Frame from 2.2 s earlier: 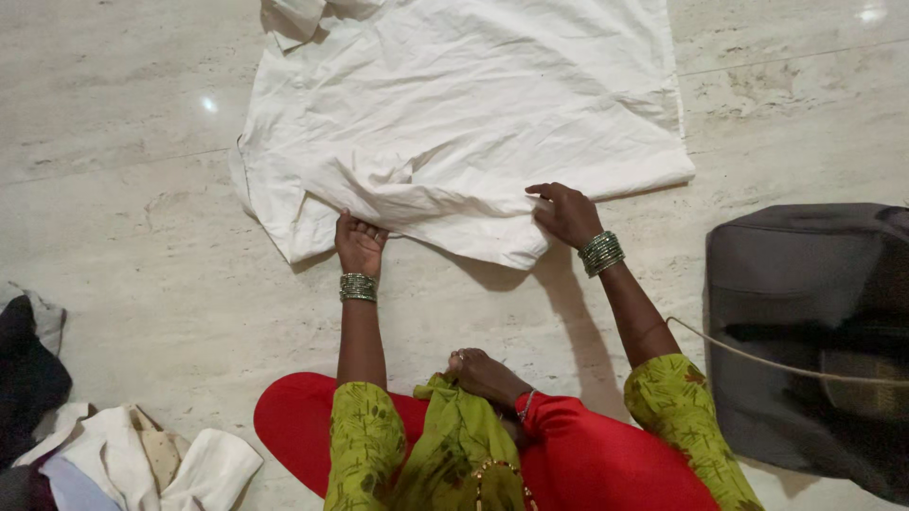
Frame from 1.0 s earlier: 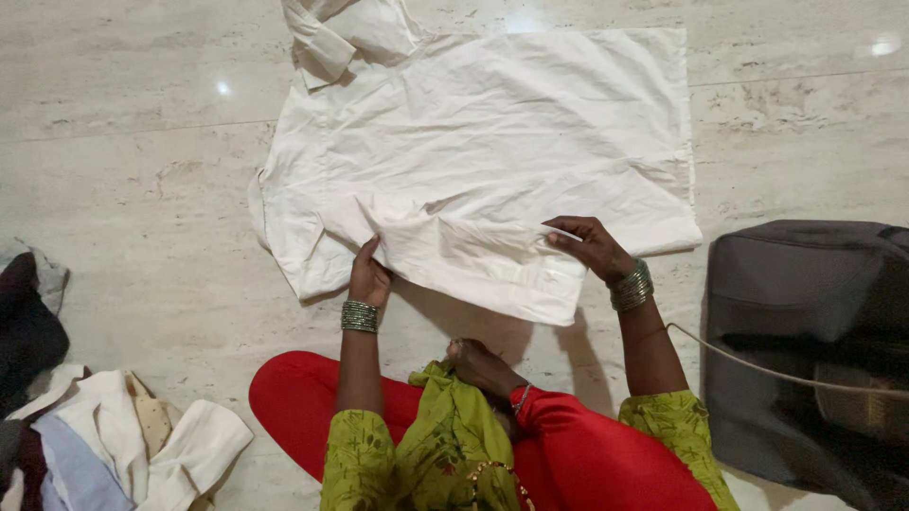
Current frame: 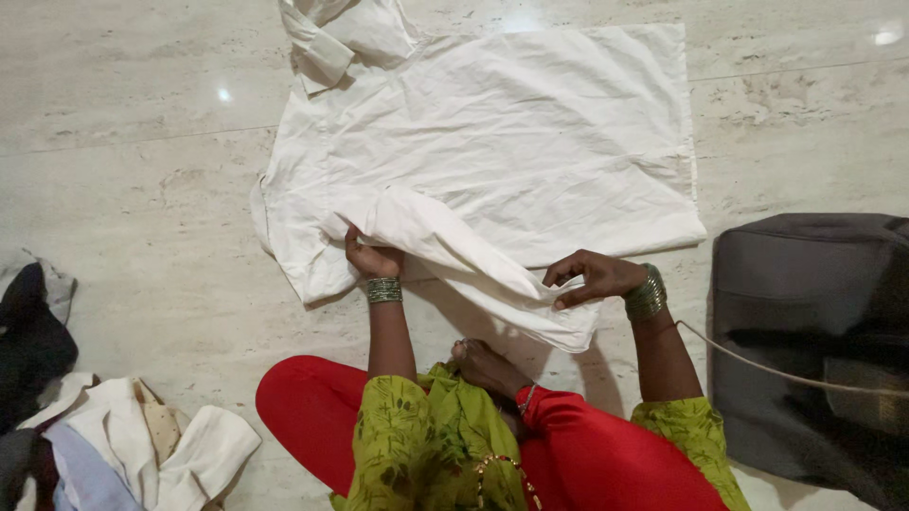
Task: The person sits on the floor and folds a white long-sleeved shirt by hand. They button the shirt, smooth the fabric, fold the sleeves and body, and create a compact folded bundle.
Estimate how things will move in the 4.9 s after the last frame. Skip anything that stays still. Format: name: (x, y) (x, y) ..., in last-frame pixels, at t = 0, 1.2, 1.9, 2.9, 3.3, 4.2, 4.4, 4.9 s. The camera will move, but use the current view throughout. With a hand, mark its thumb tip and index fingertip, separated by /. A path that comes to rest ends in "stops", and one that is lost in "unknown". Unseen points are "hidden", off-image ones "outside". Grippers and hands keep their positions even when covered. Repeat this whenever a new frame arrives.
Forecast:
white long-sleeved shirt: (480, 162) (473, 168) (472, 164) (473, 156) (474, 154) (480, 198) stops
left hand: (349, 225)/(366, 201) (427, 226)/(428, 227) (402, 206)/(410, 197) (415, 207)/(422, 195) (445, 224)/(433, 189) (454, 220)/(443, 193) (471, 218)/(452, 185) (427, 234)/(413, 202)
right hand: (560, 307)/(545, 296) (587, 247)/(593, 233) (605, 239)/(609, 227) (574, 199)/(584, 180) (643, 175)/(673, 175) (560, 197)/(574, 180) (489, 222)/(506, 182) (543, 218)/(567, 182)

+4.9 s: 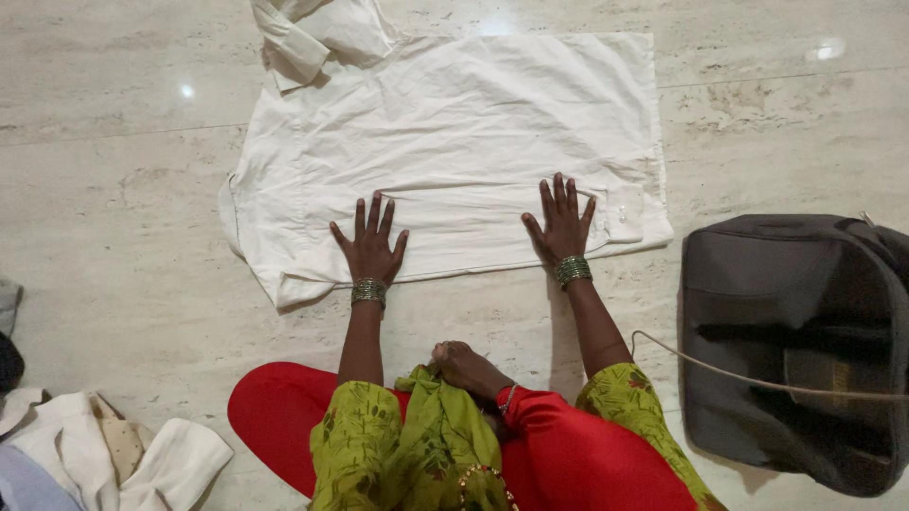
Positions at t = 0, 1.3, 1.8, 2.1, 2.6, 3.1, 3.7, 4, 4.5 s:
white long-sleeved shirt: (450, 165) (450, 165) (450, 165) (450, 165) (450, 165) (457, 181) (460, 211) (459, 238) (456, 245)
left hand: (406, 232)/(391, 200) (382, 272)/(358, 242) (364, 269)/(339, 247) (368, 213)/(357, 200) (321, 78)/(252, 11) (313, 82)/(300, 76) (338, 226)/(297, 221) (349, 303)/(320, 317) (434, 356)/(416, 331)
right hand: (522, 215)/(544, 178) (548, 237)/(579, 207) (558, 231)/(586, 202) (551, 182)/(571, 158) (583, 93)/(583, 47) (579, 90)/(579, 80) (603, 175)/(605, 156) (590, 231)/(595, 216) (462, 297)/(446, 308)

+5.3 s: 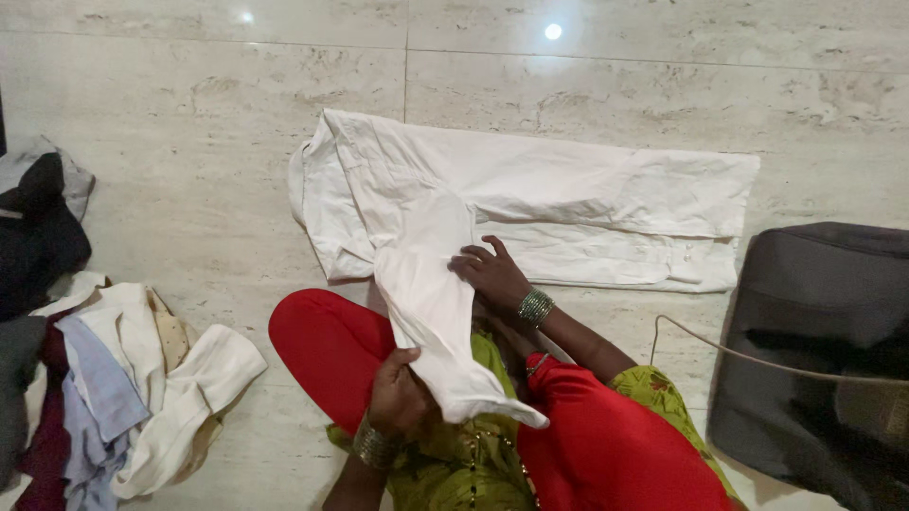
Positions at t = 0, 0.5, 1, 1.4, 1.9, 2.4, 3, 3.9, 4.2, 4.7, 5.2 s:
left hand: (415, 350)/(444, 330) (475, 265)/(485, 275) (413, 242)/(403, 217) (416, 231)/(393, 203) (391, 221)/(385, 213) (406, 181)/(394, 162) (481, 228)/(451, 184) (427, 211)/(386, 169) (432, 214)/(382, 171) (503, 222)/(486, 179) (455, 207)/(439, 171)
right hand: (468, 280)/(450, 264) (581, 244)/(543, 237) (688, 230)/(632, 211) (655, 216)/(638, 223) (680, 214)/(681, 202) (681, 175)/(689, 176) (691, 180)/(705, 170) (573, 198)/(609, 160) (606, 188)/(644, 160) (522, 213)/(547, 171) (589, 194)/(624, 161)

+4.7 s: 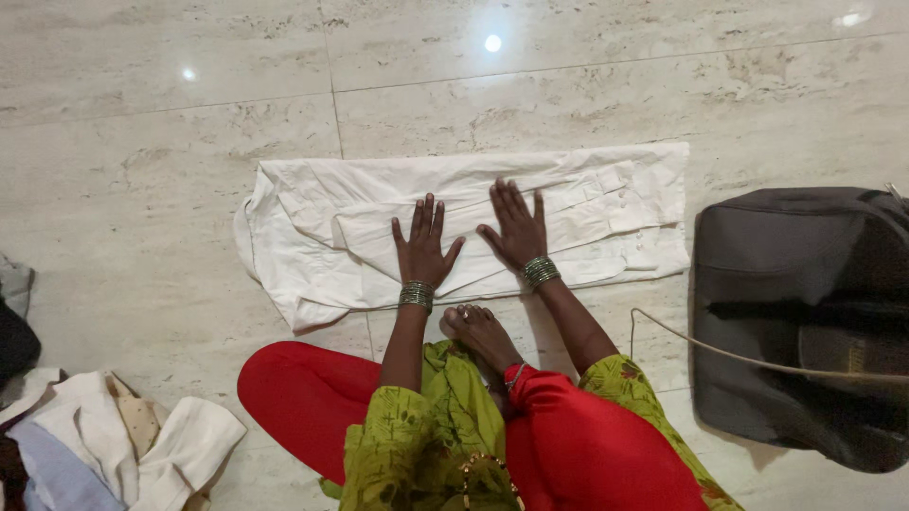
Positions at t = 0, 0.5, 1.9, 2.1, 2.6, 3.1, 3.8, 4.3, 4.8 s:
white long-sleeved shirt: (464, 226) (464, 226) (464, 226) (464, 226) (464, 226) (464, 226) (464, 226) (464, 226) (474, 204)
left hand: (462, 238)/(439, 201) (414, 231)/(394, 199) (426, 223)/(401, 190) (427, 223)/(402, 190) (393, 223)/(364, 191) (369, 228)/(312, 201) (446, 229)/(413, 195) stops
right hand: (478, 227)/(494, 185) (536, 199)/(562, 165) (456, 212)/(474, 169) (479, 199)/(503, 156) (527, 178)/(557, 140) (527, 177)/(558, 140) (538, 181)/(567, 143) (602, 151)/(663, 135) (612, 161)/(656, 153)

